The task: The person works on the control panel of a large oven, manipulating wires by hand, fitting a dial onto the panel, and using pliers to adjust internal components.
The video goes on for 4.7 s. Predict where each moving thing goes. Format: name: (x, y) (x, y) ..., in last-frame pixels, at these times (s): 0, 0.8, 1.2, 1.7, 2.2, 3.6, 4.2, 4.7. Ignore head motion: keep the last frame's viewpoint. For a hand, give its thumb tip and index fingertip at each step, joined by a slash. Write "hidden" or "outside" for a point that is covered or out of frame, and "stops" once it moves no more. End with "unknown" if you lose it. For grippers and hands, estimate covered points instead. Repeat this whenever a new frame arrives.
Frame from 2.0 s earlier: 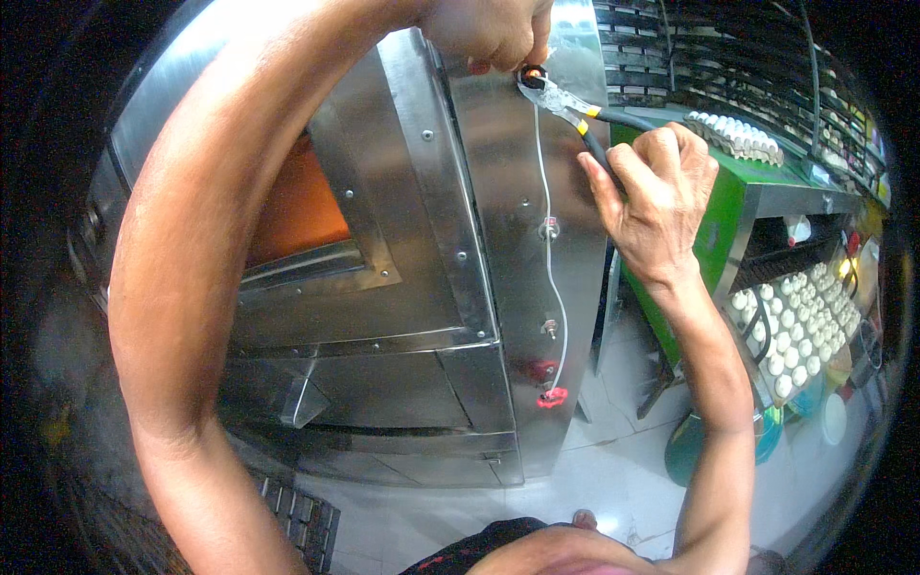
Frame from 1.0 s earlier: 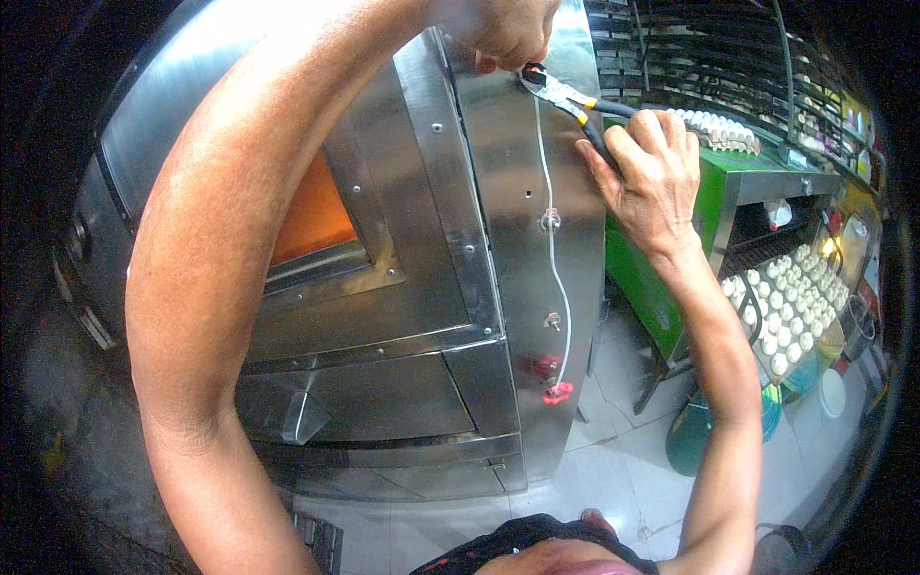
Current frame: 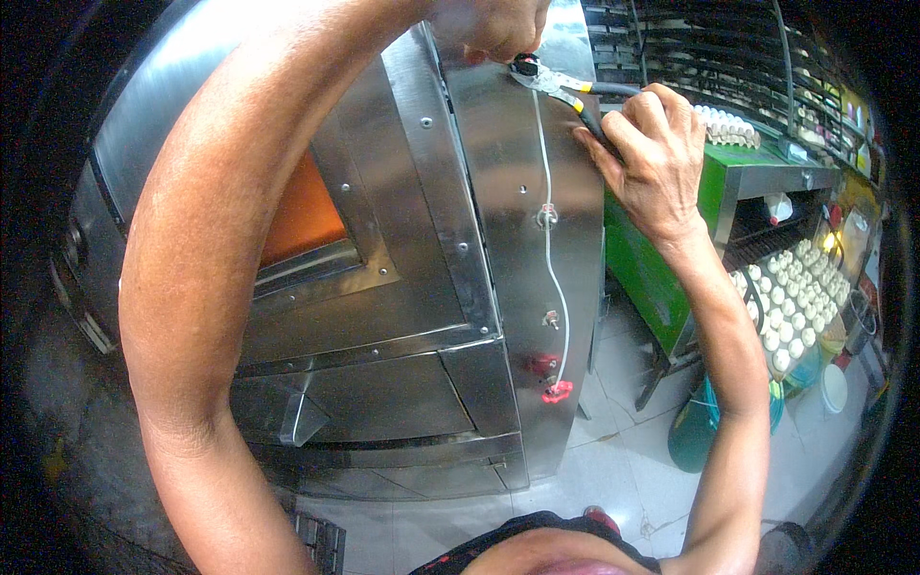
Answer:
cutting pliers with black and yellow handles: (568, 88) (569, 89) (572, 88) (614, 122) (581, 27) (549, 25) stops
left hand: (473, 34)/(502, 60) (473, 32)/(503, 56) (482, 38)/(501, 57) (504, 30)/(502, 31) (536, 96)/(496, 74) (529, 75)/(501, 72) (525, 75)/(496, 67) (532, 74)/(505, 65)
right hand: (582, 139)/(611, 133) (599, 142)/(613, 132) (612, 121)/(608, 88) (616, 152)/(634, 119) (610, 62)/(641, 37) (612, 42)/(629, 13) (611, 37)/(630, 4) (616, 37)/(634, 2)

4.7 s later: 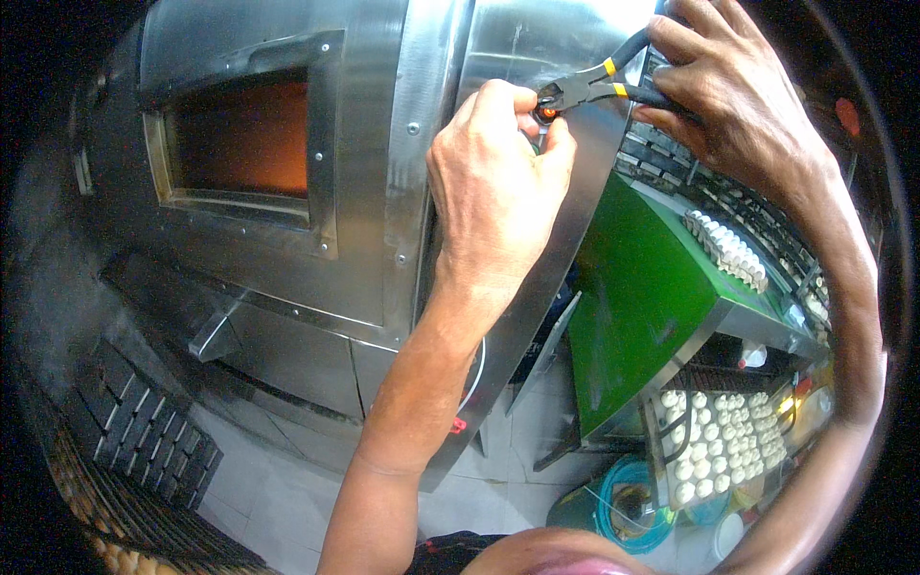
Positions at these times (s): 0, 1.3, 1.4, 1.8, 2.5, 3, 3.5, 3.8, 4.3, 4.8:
cutting pliers with black and yellow handles: (602, 81) (604, 91) (602, 92) (637, 104) (614, 143) (579, 147) (576, 157) (579, 164) (541, 253) (571, 349)
left hand: (553, 125)/(530, 105) (552, 124)/(533, 107) (551, 123)/(531, 107) (550, 124)/(530, 103) (533, 138)/(525, 96) (528, 148)/(526, 95) (539, 151)/(535, 96) (540, 162)/(526, 101) (526, 227)/(523, 222) (549, 271)/(540, 266)
right hand: (658, 126)/(696, 101) (650, 110)/(657, 73) (648, 111)/(659, 77) (637, 142)/(658, 96) (619, 193)/(654, 197) (597, 201)/(629, 195) (591, 224)/(619, 220) (590, 231)/(622, 236) (538, 319)/(572, 304) (601, 369)/(581, 408)

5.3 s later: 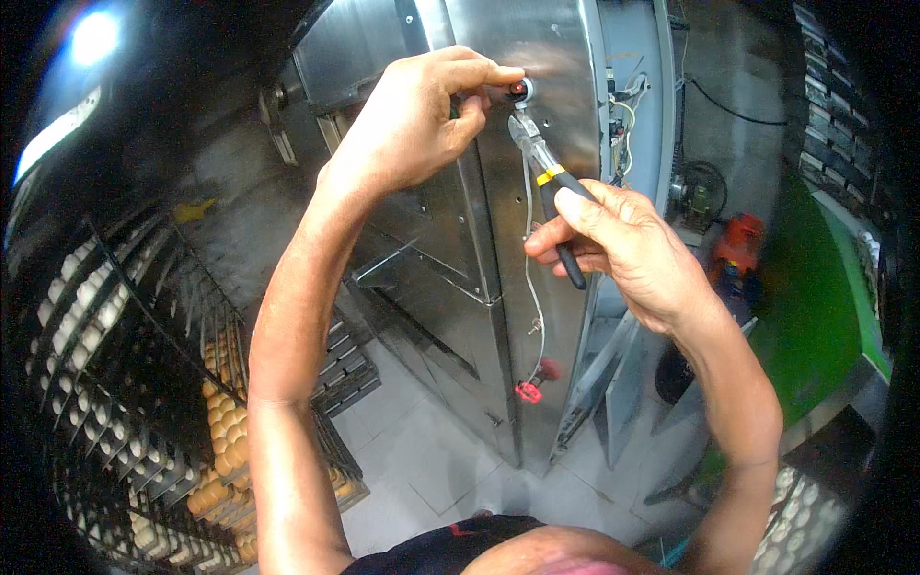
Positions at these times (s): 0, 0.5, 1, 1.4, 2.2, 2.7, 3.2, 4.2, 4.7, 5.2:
cutting pliers with black and yellow handles: (546, 168) (542, 146) (547, 151) (546, 151) (554, 145) (560, 151) (556, 155) (551, 157) (550, 150) (538, 145)
left hand: (473, 101)/(517, 74) (481, 94)/(529, 71) (484, 95)/(538, 76) (488, 92)/(541, 77) (515, 124)/(540, 79) (522, 119)/(532, 78) (517, 128)/(535, 77) stops
right hand: (560, 189)/(544, 230) (556, 160)/(549, 196) (563, 165)/(557, 206) (561, 160)/(579, 217) (554, 167)/(567, 201) (557, 169)/(564, 220) (559, 178)/(547, 199) (554, 180)/(551, 206) (552, 169)/(549, 198) (544, 152)/(535, 185)

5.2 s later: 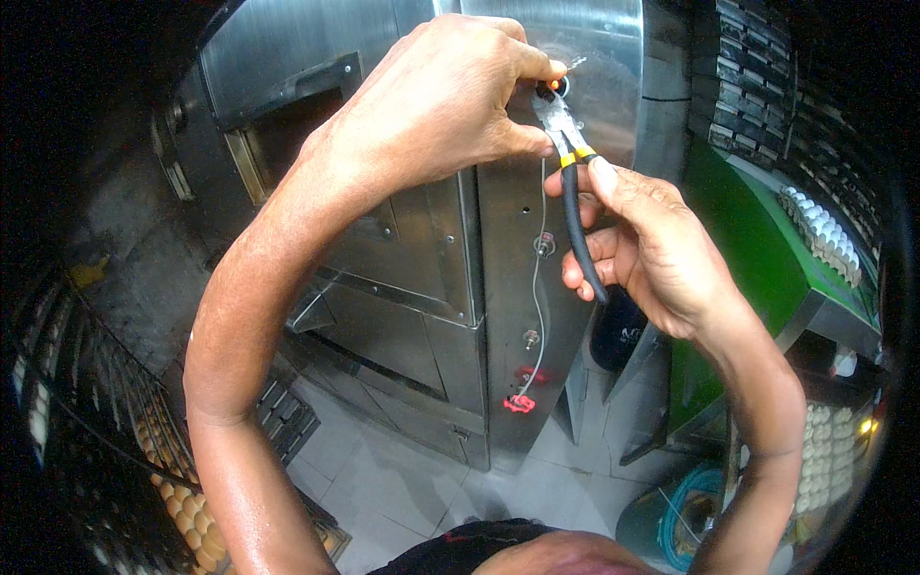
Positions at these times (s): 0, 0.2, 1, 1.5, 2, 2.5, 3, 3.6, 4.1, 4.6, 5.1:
cutting pliers with black and yellow handles: (572, 147) (575, 146) (648, 264) (673, 126) (607, 223) (637, 92) (631, 90) (625, 87) (628, 86) (630, 84) (630, 78)
left hand: (528, 131)/(550, 69) (528, 131)/(549, 68) (533, 112)/(544, 58) (564, 147)/(538, 76) (609, 204)/(614, 195) (557, 110)/(560, 61) (554, 111)/(555, 65) stops
right hand: (594, 156)/(556, 191) (595, 152)/(559, 191) (657, 287)/(624, 296) (682, 166)/(688, 175) (640, 278)/(651, 228) (669, 129)/(695, 117) (665, 121)/(687, 108) (664, 116)/(681, 101) (677, 111)/(684, 95) (688, 78)/(651, 45) (688, 67)/(649, 39)

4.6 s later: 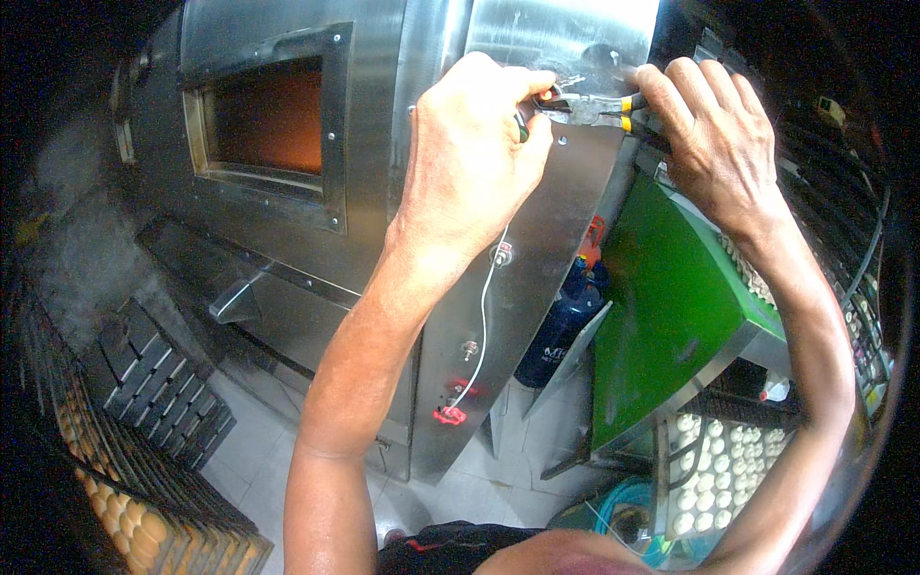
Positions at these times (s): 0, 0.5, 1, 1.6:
left hand: (534, 118)/(543, 81) (539, 119)/(547, 82) (550, 126)/(545, 84) (557, 125)/(547, 86)
right hand: (669, 116)/(644, 80) (670, 107)/(641, 74) (675, 105)/(639, 39) (683, 93)/(666, 65)

